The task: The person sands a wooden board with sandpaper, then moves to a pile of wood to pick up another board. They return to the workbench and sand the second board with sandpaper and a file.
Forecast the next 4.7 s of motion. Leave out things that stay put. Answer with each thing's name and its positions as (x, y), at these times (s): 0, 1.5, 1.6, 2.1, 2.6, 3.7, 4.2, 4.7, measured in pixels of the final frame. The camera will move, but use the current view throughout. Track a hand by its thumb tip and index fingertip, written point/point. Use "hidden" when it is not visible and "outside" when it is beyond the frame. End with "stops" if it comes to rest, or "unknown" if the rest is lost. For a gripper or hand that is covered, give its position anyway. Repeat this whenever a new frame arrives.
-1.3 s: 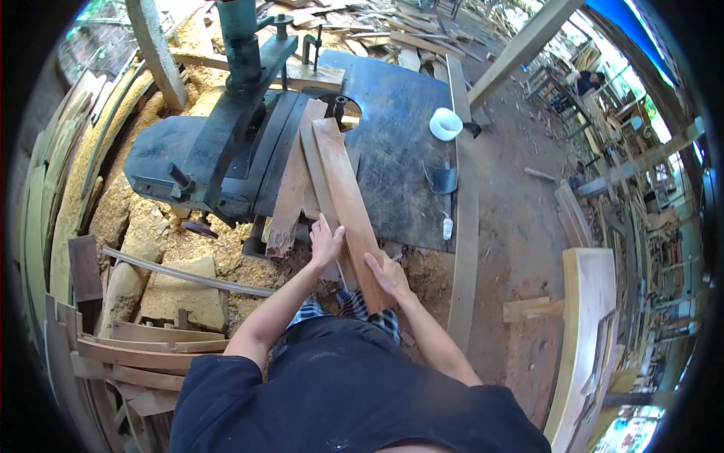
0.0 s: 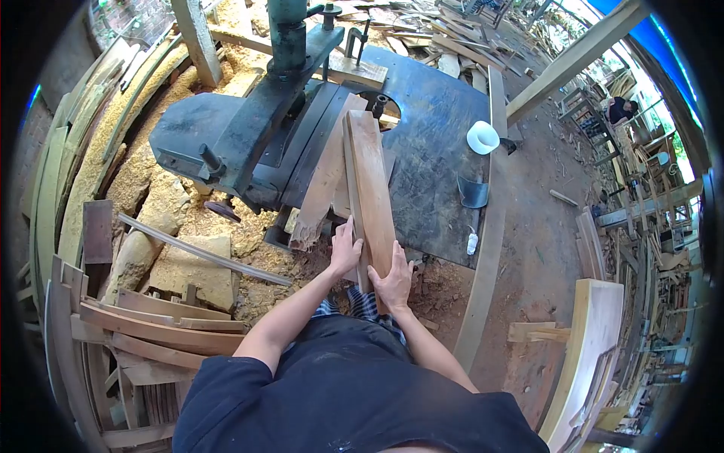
long reddish-brown plank: (373, 190) (345, 202) (330, 197) (315, 178) (316, 175) (322, 164) stops
narrow pale wooden plank: (353, 195) (367, 188) (341, 173) stops
tapered brown wooden board: (389, 164) (389, 164) (389, 164) (389, 164) (445, 215) (503, 174) (485, 159) (484, 142)
dark sandpaper sheet: (472, 193) (472, 193) (472, 193) (472, 193) (472, 193) (472, 193) (473, 188) (437, 162)
left hand: (361, 242)/(348, 215) (342, 226)/(321, 209) (326, 215)/(316, 200) (300, 191)/(289, 180) (304, 197)/(293, 182) (360, 215)/(368, 208) (378, 183)/(375, 178) (376, 179)/(371, 171)
right hand: (370, 269)/(399, 242) (351, 244)/(347, 248) (331, 251)/(331, 256) (365, 274)/(369, 272) (358, 261)/(353, 262) (410, 234)/(402, 243) (458, 191)/(465, 181) (423, 190)/(420, 169)

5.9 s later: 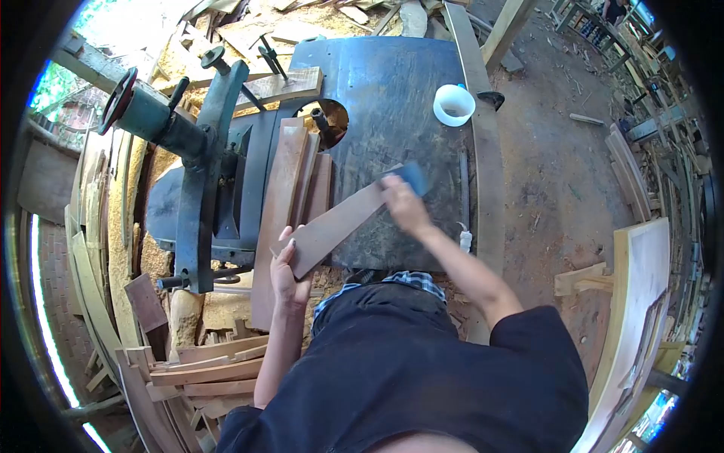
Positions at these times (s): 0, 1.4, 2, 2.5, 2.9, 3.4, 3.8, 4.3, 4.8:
dark sandpaper sheet: (404, 180) (385, 182) (337, 211) (366, 195) (419, 173) (424, 175) (375, 185) (313, 222) (330, 216)
left hand: (290, 242)/(289, 225) (277, 236)/(303, 224) (273, 238)/(298, 228) (265, 234)/(292, 227) (263, 234)/(289, 227) (263, 237)/(289, 229) (263, 236)/(291, 228) (262, 239)/(291, 228) (278, 244)/(286, 233)
right hand: (386, 194)/(384, 180) (361, 200)/(361, 186) (331, 241)/(322, 221) (353, 219)/(349, 199) (399, 177)/(402, 169) (401, 179)/(404, 169) (363, 209)/(360, 196) (320, 256)/(305, 236) (337, 243)/(324, 226)

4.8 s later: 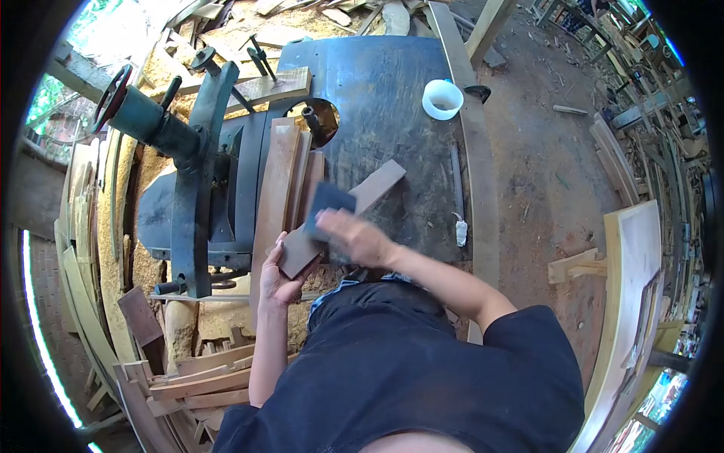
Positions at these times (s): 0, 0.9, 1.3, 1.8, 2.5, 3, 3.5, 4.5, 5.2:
tapered brown wooden board: (345, 213) (333, 222) (338, 214) (342, 207) (330, 207) (336, 223) (338, 226) (346, 213) (346, 211)
dark sandpaper sheet: (329, 210) (350, 194) (401, 167) (406, 165) (358, 170) (402, 167) (413, 175) (381, 172) (415, 165)
left hand: (277, 242)/(284, 231) (259, 240)/(281, 229) (293, 252)/(270, 225) (293, 241)/(298, 221) (301, 246)/(294, 231) (279, 251)/(282, 242) (269, 253)/(281, 244) (286, 241)/(293, 235) (295, 243)/(268, 227)
right hand: (337, 238)/(324, 221) (349, 218)/(338, 200) (388, 180)/(387, 166) (391, 169)/(392, 162) (347, 193)/(339, 179) (383, 174)/(383, 166) (393, 183)/(396, 169) (371, 190)/(365, 180) (401, 174)/(402, 164)

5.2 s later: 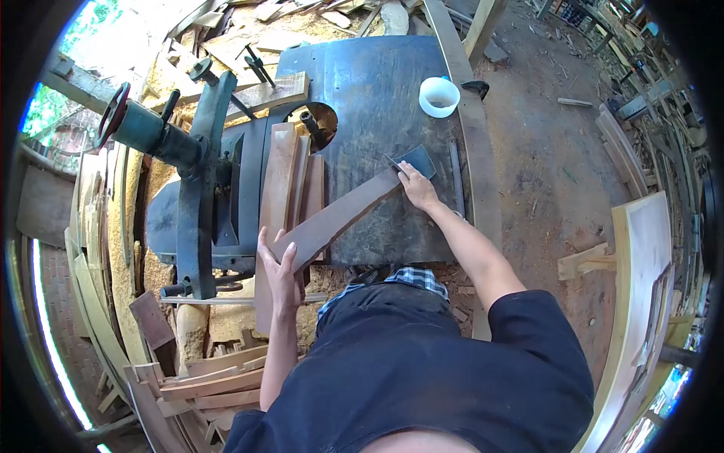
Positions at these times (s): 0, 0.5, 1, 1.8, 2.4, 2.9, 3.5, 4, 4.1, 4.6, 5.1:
tapered brown wooden board: (342, 213) (336, 221) (358, 200) (329, 219) (348, 214) (338, 212) (343, 222) (342, 222) (339, 223) stops
dark sandpaper sheet: (413, 164) (352, 200) (325, 214) (405, 176) (427, 159) (415, 175) (413, 175) (412, 179) (388, 186) (387, 188) (437, 164)
left hand: (291, 245)/(267, 230) (294, 249)/(297, 242) (306, 254)/(301, 233) (285, 252)/(283, 235) (302, 255)/(299, 238) (280, 233)/(275, 213) (281, 241)/(297, 231) (295, 248)/(298, 238) (295, 245)/(295, 233) stops
right hand: (400, 173)/(400, 164) (347, 233)/(339, 211) (330, 243)/(317, 222) (383, 184)/(385, 174) (414, 159)/(416, 159) (399, 181)/(401, 170) (390, 192)/(391, 180) (389, 196)/(390, 181) (371, 206)/(371, 189) (373, 212)/(373, 191) (424, 166)/(426, 159)

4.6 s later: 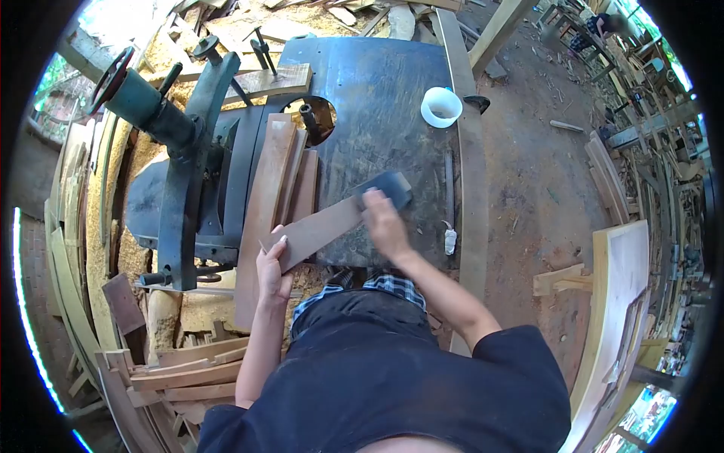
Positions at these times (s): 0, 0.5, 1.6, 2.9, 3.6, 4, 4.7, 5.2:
tapered brown wooden board: (328, 224) (333, 220) (328, 218) (326, 218) (335, 213) (338, 207) (330, 215) (333, 219)
dark sandpaper sheet: (384, 191) (434, 173) (412, 168) (403, 165) (323, 198) (306, 232) (381, 185) (403, 168)
left hand: (282, 239)/(281, 225) (289, 244)/(286, 225) (279, 241)/(289, 235) (321, 271)/(288, 223) (295, 264)/(292, 240) (300, 265)/(295, 249) (287, 262)/(296, 246) (293, 270)/(298, 252)
right hand: (367, 214)/(368, 194) (421, 174)/(422, 167) (397, 171)/(398, 165) (387, 171)/(389, 161) (324, 235)/(313, 215) (313, 264)/(296, 246) (370, 203)/(367, 186) (382, 169)/(384, 162)

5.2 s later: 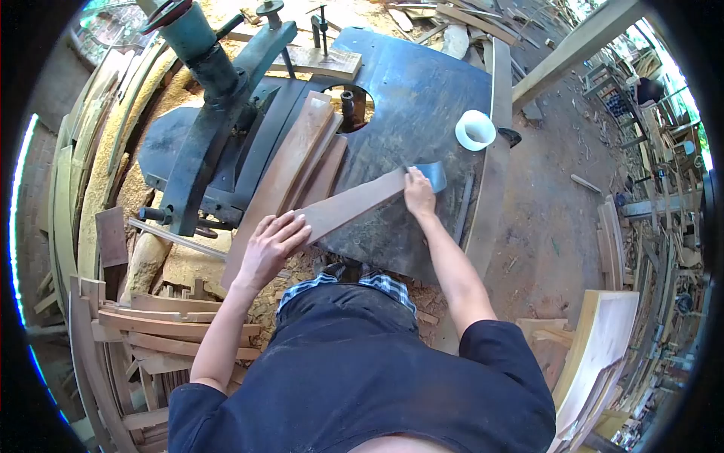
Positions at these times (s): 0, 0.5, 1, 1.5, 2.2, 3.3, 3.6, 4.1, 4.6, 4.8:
tapered brown wooden board: (350, 205) (342, 209) (337, 214) (332, 220) (339, 222) (340, 197) (351, 199) (344, 207) stops
dark sandpaper sheet: (427, 178) (412, 179) (373, 189) (352, 205) (408, 178) (426, 183) (336, 189) (364, 195) (363, 193) (419, 181)
left hand: (296, 245)/(307, 228) (295, 247)/(304, 230) (292, 253)/(302, 236) (294, 257)/(302, 241) (297, 262)/(305, 239) (273, 202)/(297, 190) (271, 200)/(293, 190) (287, 214)/(295, 204) (281, 215)/(292, 209) (280, 219)/(289, 211)
right hand: (406, 172)/(410, 166) (396, 182)/(398, 173) (364, 208)/(362, 191) (348, 236)/(340, 216) (390, 193)/(392, 177) (410, 184)/(414, 174) (324, 221)/(320, 196) (346, 219)/(348, 197) (349, 219)/(350, 197) (401, 185)/(404, 174)

